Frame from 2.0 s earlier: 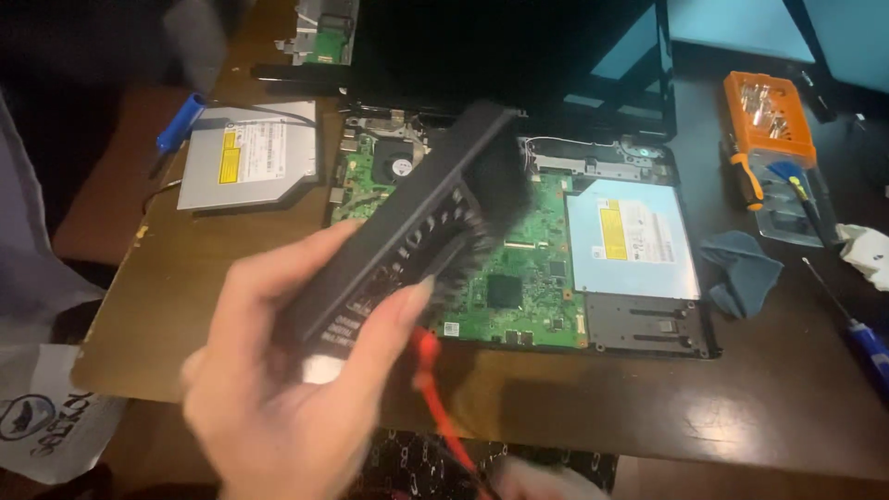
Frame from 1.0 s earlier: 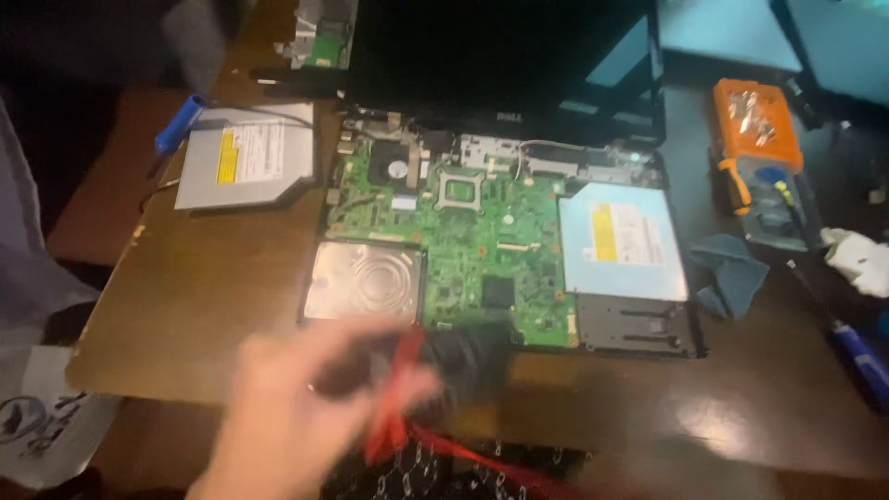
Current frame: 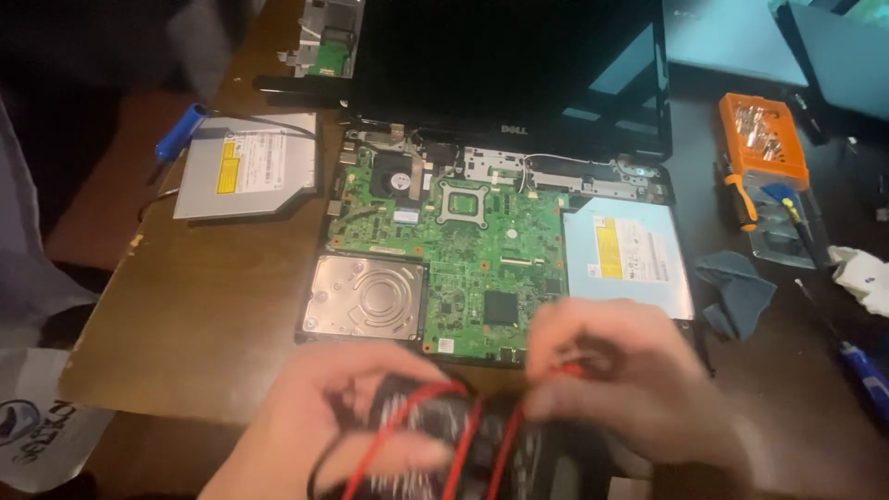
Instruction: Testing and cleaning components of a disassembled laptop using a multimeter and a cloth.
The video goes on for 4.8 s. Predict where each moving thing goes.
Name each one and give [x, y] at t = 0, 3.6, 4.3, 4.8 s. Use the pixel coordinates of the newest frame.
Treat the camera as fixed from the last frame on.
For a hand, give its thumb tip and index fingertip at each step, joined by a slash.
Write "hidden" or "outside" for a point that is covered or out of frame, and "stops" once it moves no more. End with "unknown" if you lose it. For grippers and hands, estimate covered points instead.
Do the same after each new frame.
black multimeter with red and black leads: [479, 447] hidden outside outside
disassembled Dell laptop: [507, 201] [507, 201] [523, 203] [525, 201]
left hand: [433, 462]/[447, 398] [264, 348]/[248, 302] [368, 270]/[337, 225] [381, 290]/[346, 218]

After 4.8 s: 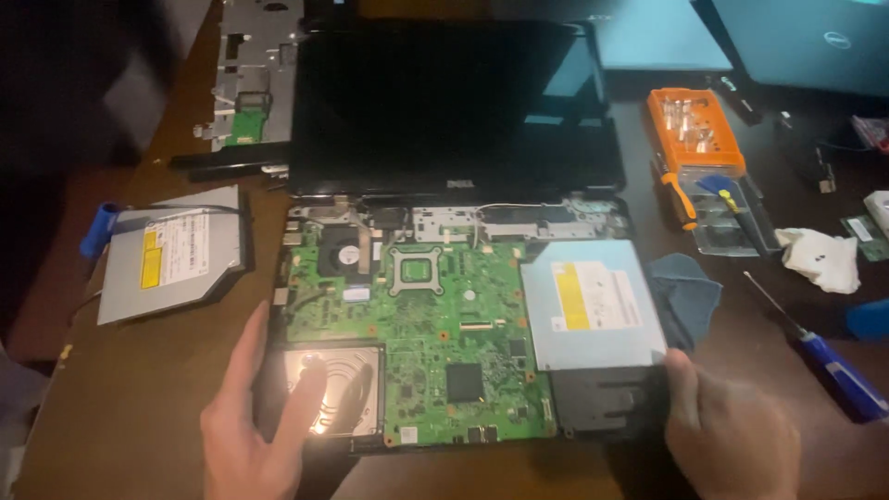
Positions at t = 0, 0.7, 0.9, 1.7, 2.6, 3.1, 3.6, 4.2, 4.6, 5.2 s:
blue-gray cleaning cloth: [685, 296] [685, 296] [685, 296] [685, 296] [685, 296] [685, 296] [584, 266] [421, 334] [297, 385] [283, 411]
left hand: [314, 390]/[266, 315] [291, 420]/[235, 357] [366, 403]/[291, 339] [418, 104]/[395, 81] [373, 74]/[371, 35] [277, 456]/[253, 392] [291, 449]/[274, 405] [297, 434]/[289, 398] [289, 448]/[252, 406] [287, 444]/[260, 390]
right hand: [680, 358]/[685, 402] [748, 390]/[741, 424] [701, 399]/[729, 368] [460, 476]/[451, 450] [495, 457]/[475, 439] [694, 350]/[679, 293] [622, 317]/[591, 265] [666, 455]/[616, 416] [316, 423]/[274, 378] [321, 434]/[277, 404]

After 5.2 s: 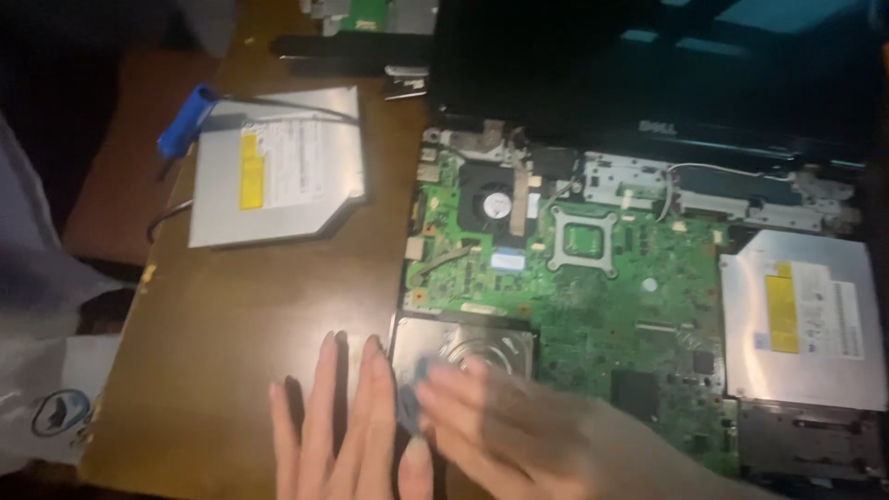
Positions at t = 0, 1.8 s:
blue-gray cleaning cloth: [417, 396] [834, 285]
left hand: [420, 436]/[388, 364] [323, 360]/[318, 340]
right hand: [477, 446]/[433, 405] [859, 370]/[843, 303]

